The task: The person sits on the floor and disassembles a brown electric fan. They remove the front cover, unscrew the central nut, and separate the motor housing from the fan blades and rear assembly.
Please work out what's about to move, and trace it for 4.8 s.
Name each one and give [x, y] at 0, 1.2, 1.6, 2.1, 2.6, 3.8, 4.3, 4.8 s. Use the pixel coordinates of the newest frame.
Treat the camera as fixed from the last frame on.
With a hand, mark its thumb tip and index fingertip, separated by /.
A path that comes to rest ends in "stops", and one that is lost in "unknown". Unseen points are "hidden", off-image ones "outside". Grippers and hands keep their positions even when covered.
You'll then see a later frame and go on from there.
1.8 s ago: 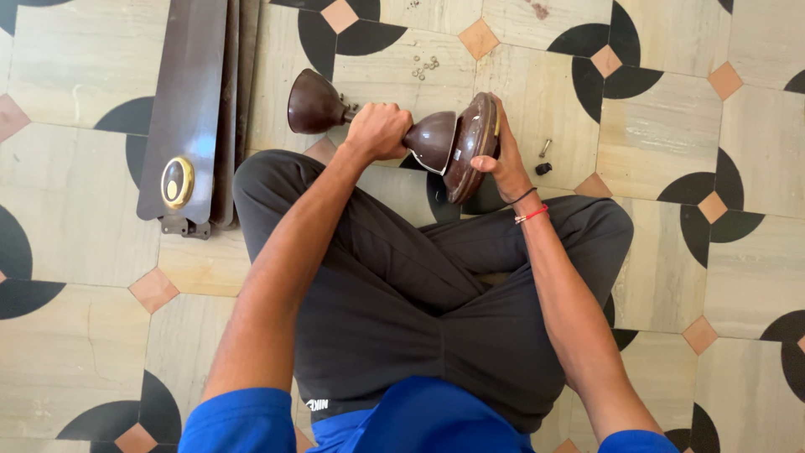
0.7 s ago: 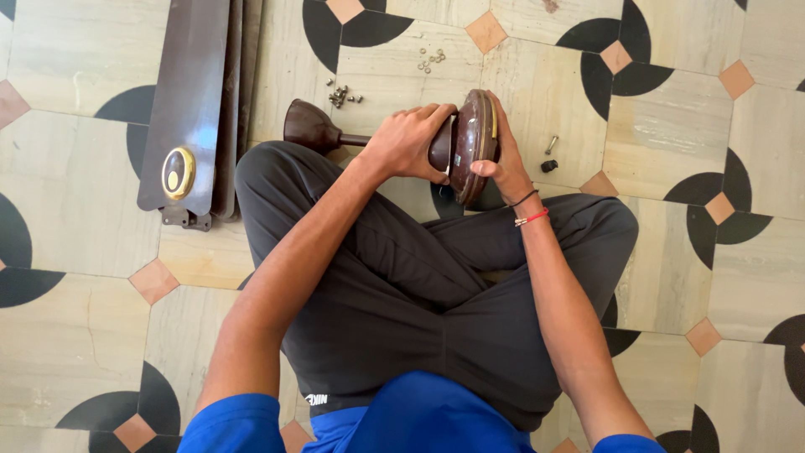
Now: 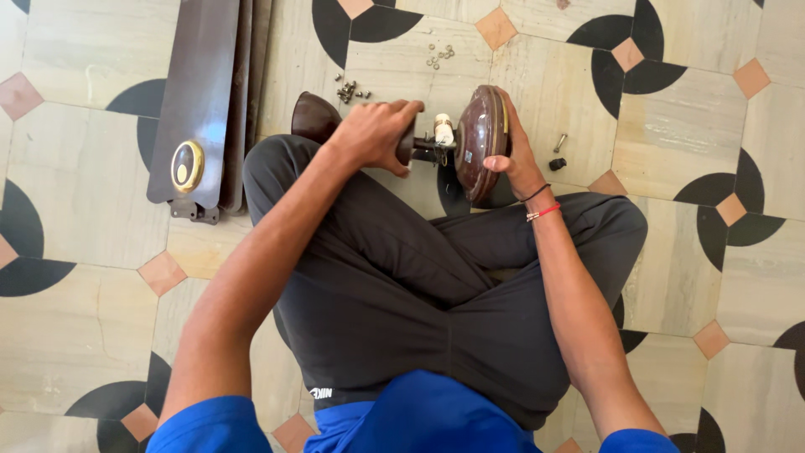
brown bell-shaped fan canopy: [391, 136] [392, 95] [392, 91] [380, 109] [378, 114] [393, 98] [405, 86] [398, 87]
left hand: [405, 176]/[414, 106] [430, 125]/[435, 112] [420, 118]/[426, 113] [419, 123]/[420, 120] [418, 129]/[417, 128] [417, 113]/[420, 94] [432, 105]/[437, 98] [426, 103]/[431, 100]
right hand: [486, 161]/[497, 88] [512, 144]/[513, 96] [509, 143]/[513, 95] [493, 148]/[509, 90] [492, 150]/[507, 91] [512, 142]/[509, 108] [521, 142]/[507, 121] [511, 146]/[509, 113]

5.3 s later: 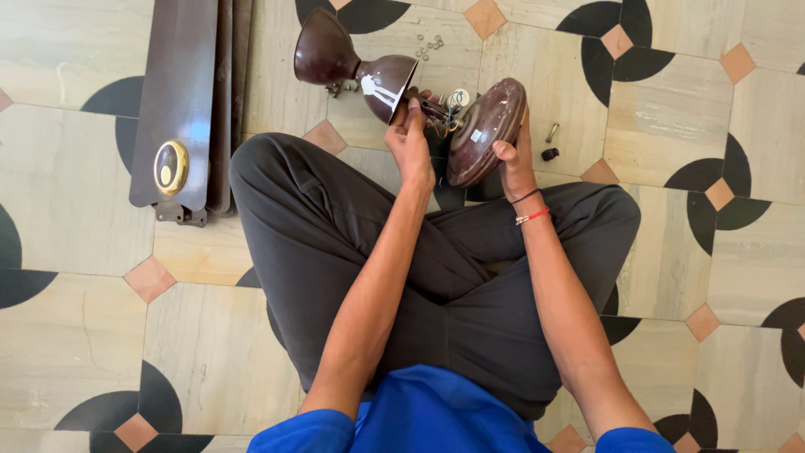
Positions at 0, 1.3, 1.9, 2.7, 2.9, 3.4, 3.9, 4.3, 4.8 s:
brown bell-shaped fan canopy: [387, 86] [402, 79] [393, 75] [379, 110] [381, 106] [378, 110] [377, 106] [377, 109] [379, 102]
left hand: [415, 99]/[424, 93] [426, 104]/[428, 93] [415, 102]/[420, 91] [425, 157]/[404, 146] [445, 159]/[449, 113] [421, 128]/[423, 122] [420, 118]/[419, 112] [420, 132]/[413, 120] [425, 115]/[423, 112]

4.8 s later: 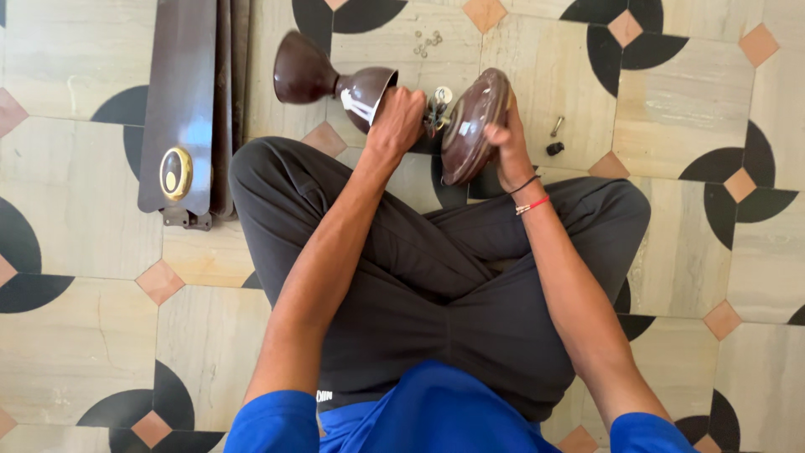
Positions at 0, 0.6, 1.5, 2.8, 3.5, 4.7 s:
left hand: [417, 108]/[414, 105] [421, 132]/[411, 120] [437, 168]/[466, 83] [419, 151]/[448, 80] [408, 128]/[414, 111] [410, 134]/[409, 123]
right hand: [492, 128]/[496, 83] [501, 101]/[471, 111] [483, 101]/[477, 91] [486, 104]/[479, 93] [494, 95]/[475, 100] [475, 127]/[489, 75]

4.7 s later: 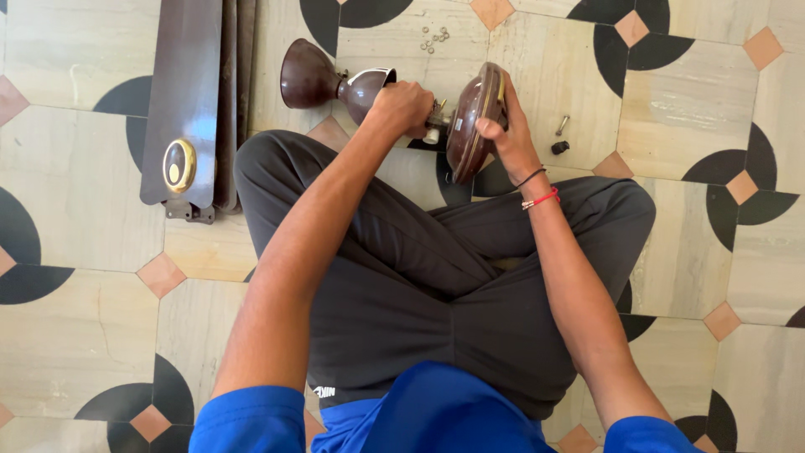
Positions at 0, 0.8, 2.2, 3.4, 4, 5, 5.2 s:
brown bell-shaped fan canopy: [366, 94] [358, 99] [359, 100] [363, 116] [358, 115] [375, 97] [369, 102]
left hand: [413, 128]/[412, 117] [402, 111]/[407, 108] [399, 107]/[401, 115] [459, 150]/[467, 80] [401, 119]/[407, 126] [414, 112]/[418, 120] [412, 114]/[417, 121]
right hand: [483, 123]/[497, 69] [493, 125]/[498, 70] [498, 123]/[501, 72] [496, 124]/[496, 73] [497, 125]/[499, 78] [524, 121]/[503, 104] [518, 122]/[505, 93]

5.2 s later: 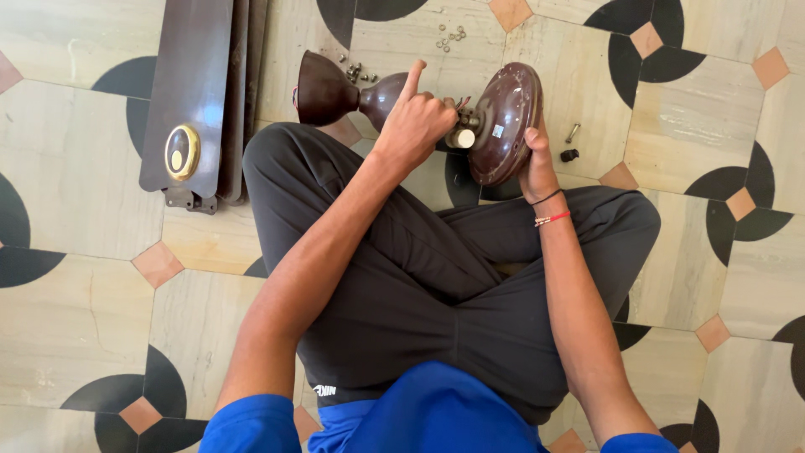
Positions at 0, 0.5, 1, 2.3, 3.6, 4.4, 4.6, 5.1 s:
brown bell-shaped fan canopy: [384, 101] [383, 111] [384, 109] [379, 113] [395, 86] [516, 35] [522, 29] [540, 58]
left hand: [426, 116]/[430, 123] [436, 138]/[482, 86] [499, 192]/[522, 74] [503, 170]/[510, 67] [448, 128]/[437, 130] [488, 72]/[470, 28] [493, 69]/[470, 26] [494, 99]/[497, 76]
right hand: [533, 131]/[520, 100] [519, 133]/[510, 102] [522, 127]/[522, 88] [509, 122]/[506, 76] [543, 112]/[513, 103] [571, 123]/[533, 113] [553, 130]/[506, 130] [520, 151]/[469, 150]

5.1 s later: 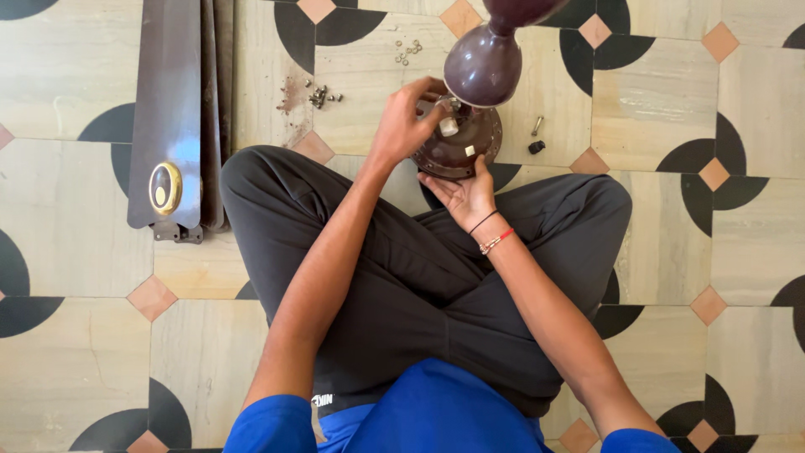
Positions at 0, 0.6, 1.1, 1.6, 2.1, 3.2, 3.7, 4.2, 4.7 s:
brown bell-shaped fan canopy: [483, 67] [476, 76] [478, 91] [475, 96] [467, 98] [471, 92] [478, 59] stops
left hand: [445, 105]/[445, 86] [445, 109]/[448, 94] [445, 106]/[450, 87] [445, 112]/[452, 88] [443, 119]/[451, 91] [443, 115]/[449, 92] [448, 103]/[449, 83] [460, 90]/[458, 75] [461, 88]/[459, 72]
right hand: [483, 153]/[437, 159] [465, 155]/[430, 166] [472, 147]/[478, 145] [474, 131]/[493, 111] [464, 94]/[492, 69] [488, 62]/[499, 49] [496, 15]/[503, 19] [492, 10]/[501, 10] [488, 8]/[497, 7]

